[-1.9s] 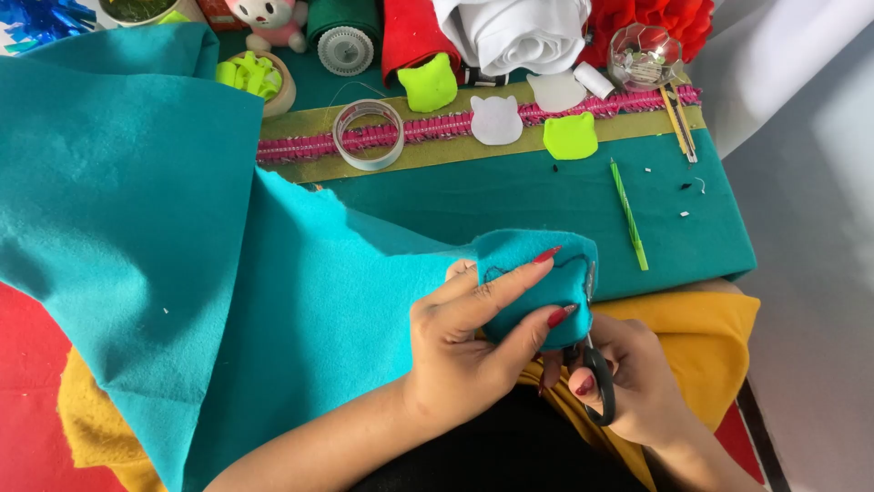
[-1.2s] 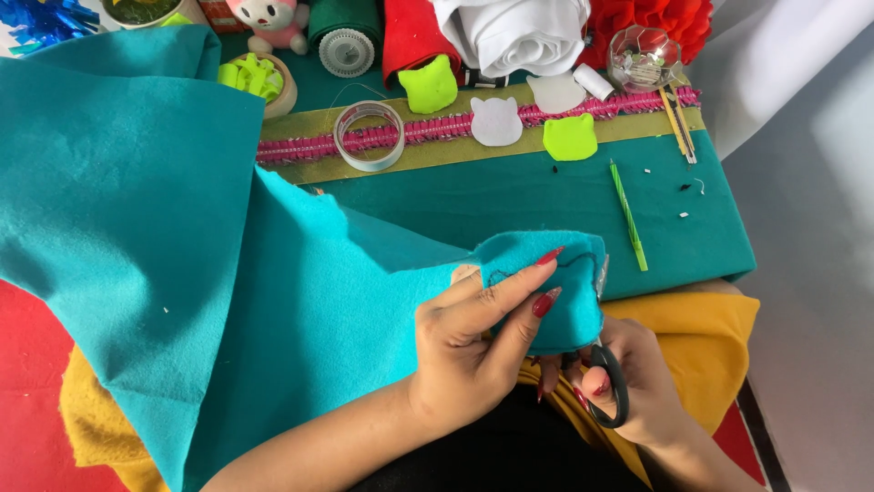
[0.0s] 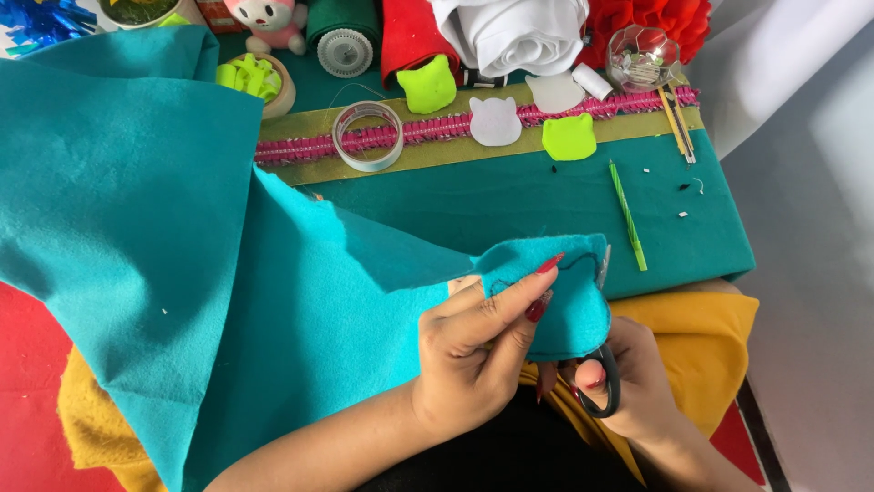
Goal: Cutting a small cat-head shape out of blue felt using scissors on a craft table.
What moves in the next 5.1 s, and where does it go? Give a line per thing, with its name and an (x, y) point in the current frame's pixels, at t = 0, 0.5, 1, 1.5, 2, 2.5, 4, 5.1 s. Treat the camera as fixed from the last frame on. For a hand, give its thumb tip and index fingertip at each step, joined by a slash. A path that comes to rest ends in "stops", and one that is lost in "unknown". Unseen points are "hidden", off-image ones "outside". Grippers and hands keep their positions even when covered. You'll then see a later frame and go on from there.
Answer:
black-handled scissors: (604, 357) (603, 357) (597, 355) (600, 353) (598, 352) (586, 350) (594, 365) (598, 375)
left hand: (532, 305)/(547, 274) (534, 306)/(549, 274) (542, 304)/(547, 268) (550, 307)/(550, 271) (550, 310)/(550, 274) (537, 305)/(547, 279) (539, 328)/(542, 259) (535, 341)/(556, 261)
right hand: (592, 376)/(574, 386) (590, 379)/(569, 385) (591, 381)/(551, 370) (591, 377)/(552, 364) (591, 379)/(547, 361) (583, 383)/(554, 378) (576, 399)/(562, 383) (573, 414)/(571, 398)

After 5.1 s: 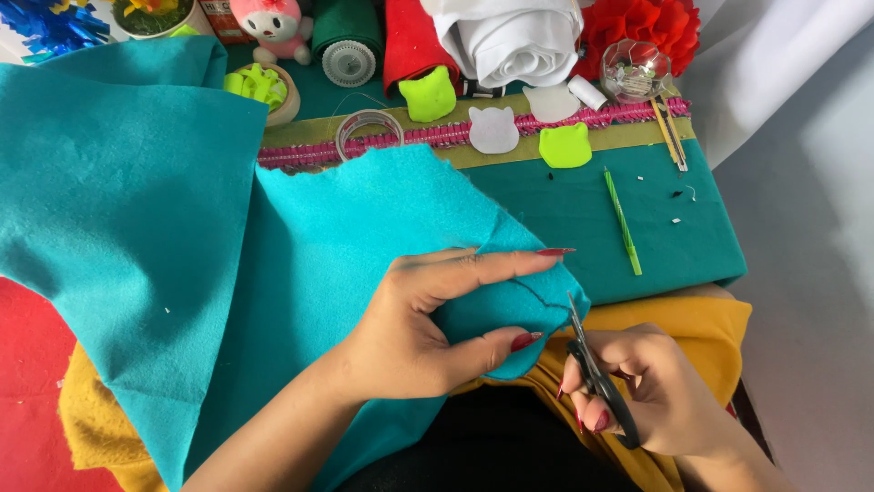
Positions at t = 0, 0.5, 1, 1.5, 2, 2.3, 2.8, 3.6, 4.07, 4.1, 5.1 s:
black-handled scissors: (594, 373) (595, 377) (606, 386) (609, 392) (613, 399) (612, 396) (613, 404) (607, 405) stops
large blue felt sheet: (303, 271) (302, 269) (298, 266) (297, 264) (289, 265) stops
left hand: (533, 336)/(553, 259) (525, 341)/(560, 264) (520, 347)/(575, 270) (527, 360)/(582, 276) (519, 371)/(585, 292) (523, 373)/(586, 295) (517, 380)/(586, 301) (520, 387)/(593, 258) (519, 386)/(592, 242) stops
right hand: (570, 410)/(569, 397) (565, 413)/(572, 404) (578, 423)/(592, 420) (584, 427)/(599, 425) (583, 417)/(604, 439) (576, 377)/(602, 433) (590, 399)/(611, 444) (585, 467)/(609, 447) (590, 471)/(603, 445) (590, 473)/(602, 445) (599, 464)/(603, 447)

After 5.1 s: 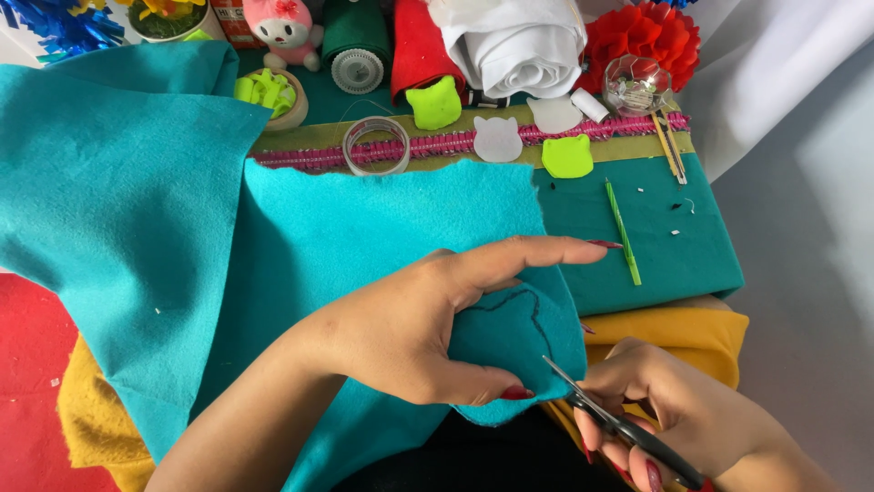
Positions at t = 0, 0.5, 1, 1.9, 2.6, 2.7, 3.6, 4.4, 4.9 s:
black-handled scissors: (605, 415) (602, 406) stops
left hand: (524, 394)/(598, 250) (528, 381)/(594, 239) (532, 377)/(592, 235) (550, 379)/(577, 233) (550, 377)/(578, 230) (549, 375)/(578, 230) (548, 380)/(585, 237) (539, 364)/(575, 236) (538, 371)/(578, 239)
right hand: (599, 471)/(603, 454) (586, 468)/(593, 443) (593, 462)/(593, 442) (657, 447)/(582, 435) (638, 440)/(585, 435) (638, 437)/(587, 436) (636, 439)/(582, 437) (633, 443)/(583, 443) (631, 456)/(575, 435)

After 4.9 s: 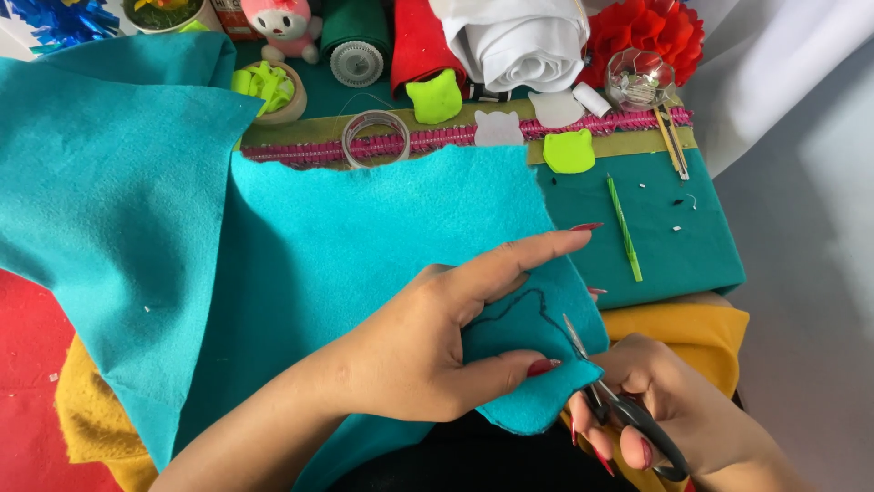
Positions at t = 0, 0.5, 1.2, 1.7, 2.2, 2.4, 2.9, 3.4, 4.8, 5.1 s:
left hand: (542, 365)/(585, 231) (546, 367)/(589, 228) (552, 372)/(597, 237) (547, 372)/(599, 234) (550, 379)/(602, 237) (550, 377)/(604, 234) (553, 382)/(609, 238) (551, 391)/(600, 234) (536, 368)/(554, 367) (534, 384)/(541, 388)
right hand: (637, 451)/(578, 430) (596, 442)/(591, 433) (620, 437)/(583, 435) (615, 443)/(595, 434) (592, 452)/(586, 437) (609, 443)/(585, 436) (577, 436)/(596, 445) (608, 444)/(612, 446) (607, 445)/(599, 446) (622, 441)/(600, 450)

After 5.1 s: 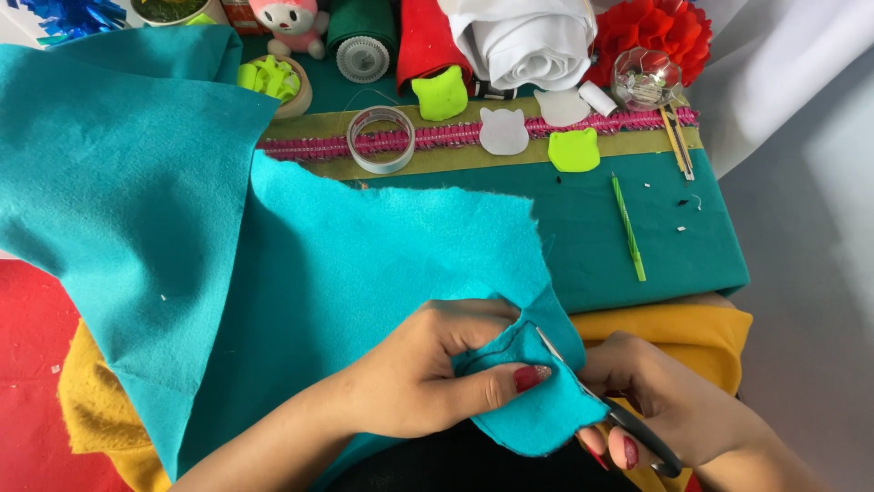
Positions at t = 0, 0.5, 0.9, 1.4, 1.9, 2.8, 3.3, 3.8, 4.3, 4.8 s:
black-handled scissors: (612, 410) (601, 415) (593, 416) (591, 411) (585, 402) (597, 423) (602, 427) (603, 424) (599, 418) (595, 416)
left hand: (537, 381)/(544, 386) (532, 403)/(530, 404) (531, 405)/(535, 405) (534, 405)/(540, 404) (523, 371)/(483, 392) (522, 373)/(524, 404) (528, 377)/(519, 406) stops
right hand: (625, 439)/(602, 449) (597, 440)/(588, 449) (562, 442)/(586, 440) (558, 426)/(598, 447) (555, 421)/(574, 437) (613, 438)/(557, 459) (612, 437)/(530, 400) (619, 439)/(536, 405) (617, 435)/(538, 407) (610, 438)/(544, 405)

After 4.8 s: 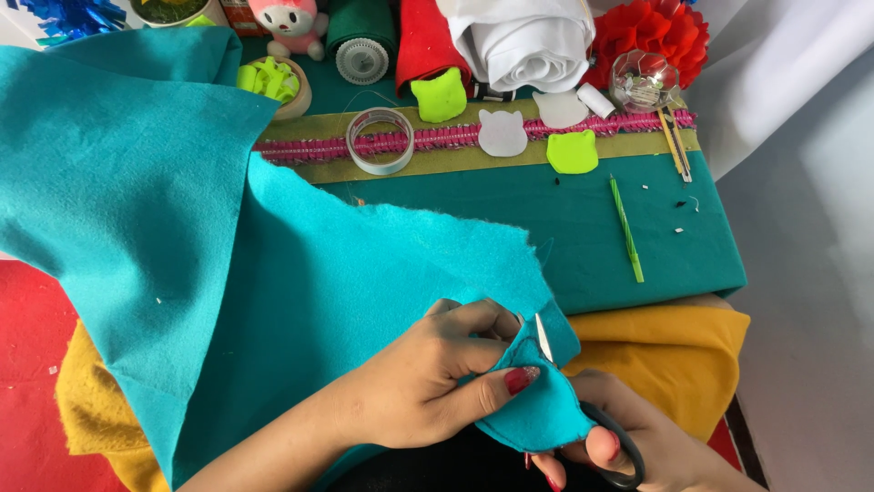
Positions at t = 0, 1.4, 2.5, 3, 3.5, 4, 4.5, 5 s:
black-handled scissors: (594, 415) (583, 424) (612, 437) (612, 439) (597, 428) stops
left hand: (529, 378)/(515, 407) (531, 371)/(510, 404) (528, 376)/(502, 404) (530, 379)/(510, 407) (525, 375)/(514, 406) (523, 375)/(493, 407) (524, 379)/(499, 410) (524, 380)/(492, 407)
right hand: (609, 437)/(544, 404) (536, 428)/(532, 462) (571, 474)/(539, 399) (615, 435)/(534, 459) (605, 429)/(563, 475) (579, 435)/(559, 475) (596, 438)/(554, 470) (538, 455)/(546, 467)

